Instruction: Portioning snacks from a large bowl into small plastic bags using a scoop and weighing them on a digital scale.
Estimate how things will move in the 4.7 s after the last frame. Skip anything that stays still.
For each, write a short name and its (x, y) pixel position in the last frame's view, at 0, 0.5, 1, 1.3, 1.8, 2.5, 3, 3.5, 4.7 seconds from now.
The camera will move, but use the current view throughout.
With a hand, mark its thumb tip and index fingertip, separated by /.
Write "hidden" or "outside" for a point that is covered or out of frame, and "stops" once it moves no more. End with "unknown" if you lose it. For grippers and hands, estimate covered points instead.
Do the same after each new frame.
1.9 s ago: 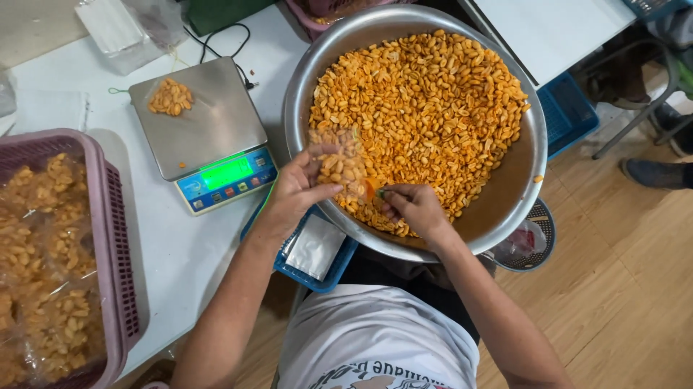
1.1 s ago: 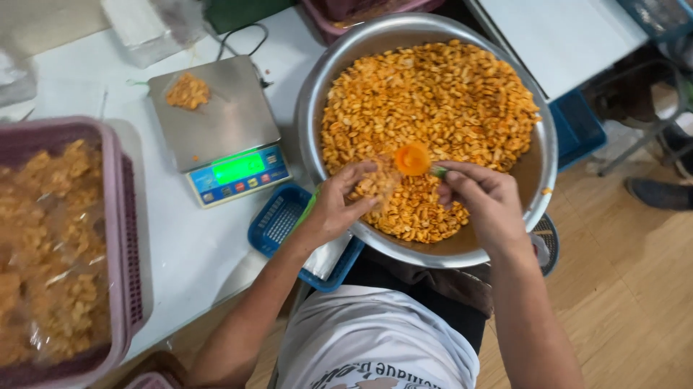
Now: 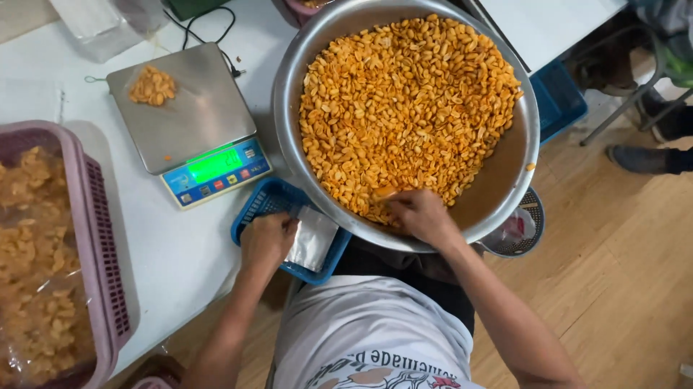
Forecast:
orange scoop with green handle: (383, 194) (359, 191) (371, 144) (397, 132) (393, 162) (388, 180) (388, 181) (387, 183) (359, 160)
small clear snack bag: (153, 86) (153, 86) (153, 86) (153, 86) (153, 86) (240, 139) (385, 204) hidden hidden
small clear snack bag: (306, 232) (305, 206) (349, 171) (374, 168) (233, 93) (208, 82) stops
left hand: (297, 223)/(291, 230) (299, 196)/(302, 193) (358, 179)/(352, 170) (381, 181)/(380, 157) (243, 99)/(241, 100) (202, 115)/(213, 110) (377, 169)/(398, 176) outside (314, 191)/(311, 190)
right hand: (390, 207)/(386, 207) (378, 190)/(372, 190) (400, 163)/(389, 154) (419, 165)/(412, 154) (409, 188)/(404, 178) (402, 201)/(398, 189) (402, 200)/(401, 194) (404, 199)/(397, 189) (389, 169)/(376, 166)

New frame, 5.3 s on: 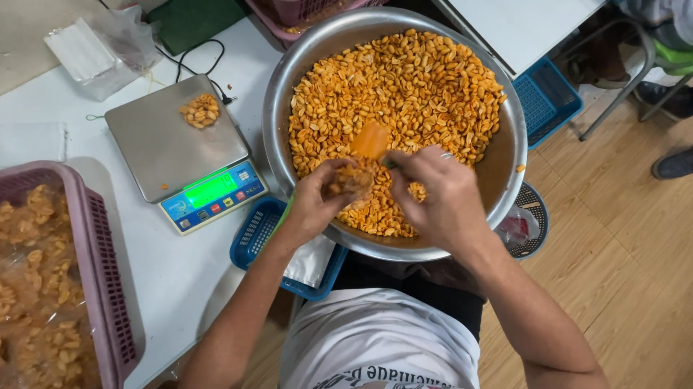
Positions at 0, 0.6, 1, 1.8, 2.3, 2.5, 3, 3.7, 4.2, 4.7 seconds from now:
orange scoop with green handle: (371, 142) (377, 186) (369, 197) (331, 128) (387, 191) (359, 206) (358, 163) (400, 148) (384, 177) (381, 186)
small clear snack bag: (200, 111) (200, 111) (162, 143) hidden hidden hidden hidden hidden hidden hidden
small clear snack bag: (351, 179) hidden hidden (147, 126) (147, 126) (147, 126) (147, 126) (147, 126) (147, 126) outside
small clear snack bag: hidden hidden hidden hidden (268, 224) (290, 230) (337, 195) (358, 186) (201, 120) (201, 120)
left hand: (363, 192)/(357, 166) (173, 118)/(171, 114) (123, 124)/(120, 125) (311, 244)/(287, 239) (258, 232)/(265, 221) (280, 225)/(283, 218) (343, 198)/(336, 186) (356, 175)/(359, 172) (176, 142)/(161, 129) outside
right hand: (393, 173)/(385, 164) (387, 204)/(381, 195) (390, 212)/(380, 202) (347, 154)/(346, 153) (395, 209)/(390, 205) (378, 207)/(373, 205) (390, 177)/(380, 169) (430, 166)/(418, 155) (411, 187)/(402, 177) (406, 194)/(396, 190)

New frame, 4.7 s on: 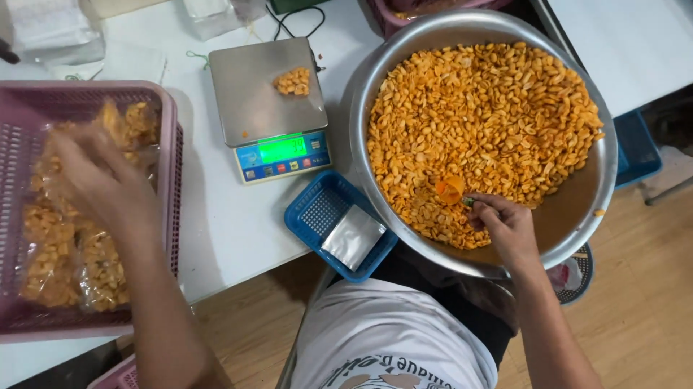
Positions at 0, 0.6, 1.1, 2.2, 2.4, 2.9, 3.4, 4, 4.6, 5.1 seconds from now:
orange scoop with green handle: (452, 191) (434, 192) (405, 193) (485, 143) (471, 162) (422, 197) (468, 167) (472, 161) (451, 188) (421, 123)
small clear snack bag: (293, 82) (293, 82) (293, 82) (293, 82) (293, 82) (293, 82) (401, 167) (430, 186) hidden hidden
small clear snack bag: hidden (356, 231) (354, 207) (436, 176) (385, 118) (255, 76) stops
left hand: (102, 128)/(115, 135) (351, 228)/(339, 225) (345, 197)/(350, 190) (432, 178)/(434, 167) (363, 112)/(368, 107) (298, 84)/(293, 88) (410, 191)/(414, 135) (431, 205)/(443, 162) (182, 268)/(140, 269) (355, 233)/(338, 220)
right hand: (477, 206)/(466, 199) (440, 213)/(435, 206) (422, 197)/(414, 196) (500, 175)/(494, 159) (486, 186)/(479, 174) (437, 217)/(429, 209) (497, 186)/(484, 177) (511, 181)/(498, 169) (478, 201)/(464, 195) (426, 153)/(425, 152)

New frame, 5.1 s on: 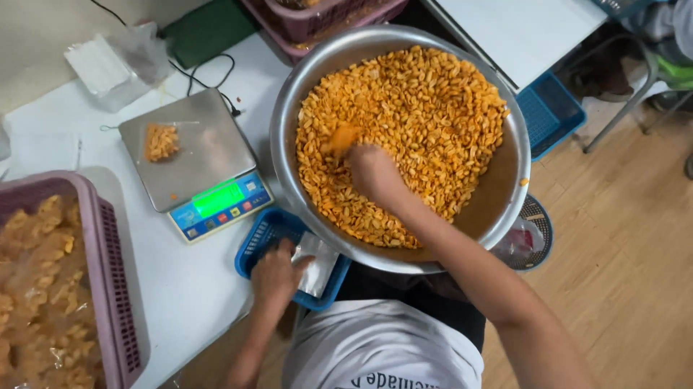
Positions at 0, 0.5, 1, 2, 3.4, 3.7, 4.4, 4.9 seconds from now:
orange scoop with green handle: (343, 139) (407, 201) (365, 199) (396, 157) (408, 173) (364, 212) (359, 176) (394, 151)
small clear snack bag: hidden (276, 228) (318, 207) (365, 198) (211, 111) stops
small clear snack bag: hidden hidden hidden hidden hidden (306, 254) (337, 198) (361, 199)
left hand: (312, 260)/(292, 252) (266, 242)/(270, 228) (320, 212)/(317, 208) (366, 196)/(366, 186) (279, 257)/(256, 244) (295, 248)/(294, 249) (346, 209)/(338, 201) (359, 194)/(358, 186)
right hand: (356, 166)/(356, 165) (415, 222)/(408, 220) (393, 200)/(384, 199) (432, 169)/(418, 159) (414, 193)/(414, 189) (374, 223)/(369, 221) (390, 192)/(378, 181) (413, 180)/(404, 168)

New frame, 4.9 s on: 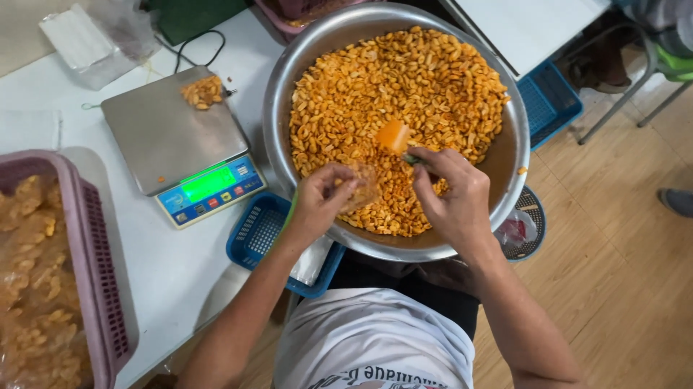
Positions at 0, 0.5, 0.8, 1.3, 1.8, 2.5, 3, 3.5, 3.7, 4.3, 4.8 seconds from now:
orange scoop with green handle: (394, 137) (356, 205) (369, 197) (377, 145) (398, 169) (348, 179) (370, 151) (389, 165) (384, 174) (383, 188) (386, 160)
small clear snack bag: (202, 92) (202, 92) (184, 122) hidden hidden hidden hidden hidden hidden hidden hidden
small clear snack bag: (358, 187) (214, 137) (126, 106) (126, 106) (126, 106) (126, 106) (126, 106) (126, 106) (126, 106) outside hidden
small clear snack bag: hidden hidden hidden hidden (304, 242) (307, 203) (356, 180) (258, 104) (196, 109) stops
left hand: (357, 182)/(356, 174) (186, 117)/(176, 106) (149, 114)/(145, 112) (159, 271)/(139, 269) (292, 233)/(289, 236) (310, 203)/(309, 200) (362, 198)/(359, 170) (258, 114)/(255, 107) (213, 132)/(212, 113) outside (292, 247)/(274, 233)
right hand: (413, 168)/(404, 155) (375, 219)/(368, 215) (393, 203)/(382, 199) (392, 157)/(384, 162) (407, 197)/(403, 194) (379, 182)/(368, 181) (397, 177)/(388, 162) (421, 175)/(410, 169) (414, 183)/(404, 177) (411, 195)/(402, 190) (390, 181)/(387, 178)

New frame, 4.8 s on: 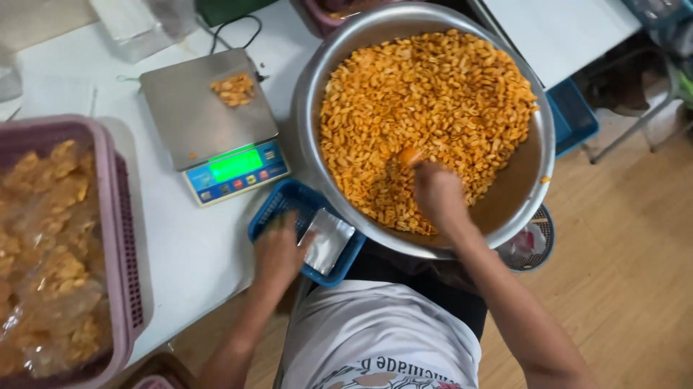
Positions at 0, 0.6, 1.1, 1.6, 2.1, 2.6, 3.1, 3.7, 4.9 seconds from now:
orange scoop with green handle: (412, 158) (367, 182) (352, 171) (385, 139) (393, 168) (374, 194) (413, 156) (424, 146) (375, 78)
small clear snack bag: (233, 90) (233, 90) (233, 90) (233, 90) (233, 90) (235, 91) (364, 171) (393, 172) hidden
small clear snack bag: hidden (282, 196) (315, 174) (375, 169) (281, 97) (175, 93) stops
left hand: (311, 234)/(294, 220) (274, 213)/(278, 196) (321, 181)/(318, 176) (380, 180)/(379, 153) (273, 95)/(270, 90) (223, 86)/(224, 86) (366, 190)/(360, 119) (388, 191)/(399, 135) (289, 228)/(278, 209)
right hand: (413, 178)/(410, 176) (376, 193)/(371, 189) (381, 168)/(369, 165) (412, 164)/(404, 151) (407, 186)/(404, 183) (402, 198)/(393, 193) (444, 169)/(434, 161) (458, 160)/(446, 150) (385, 103)/(381, 111)

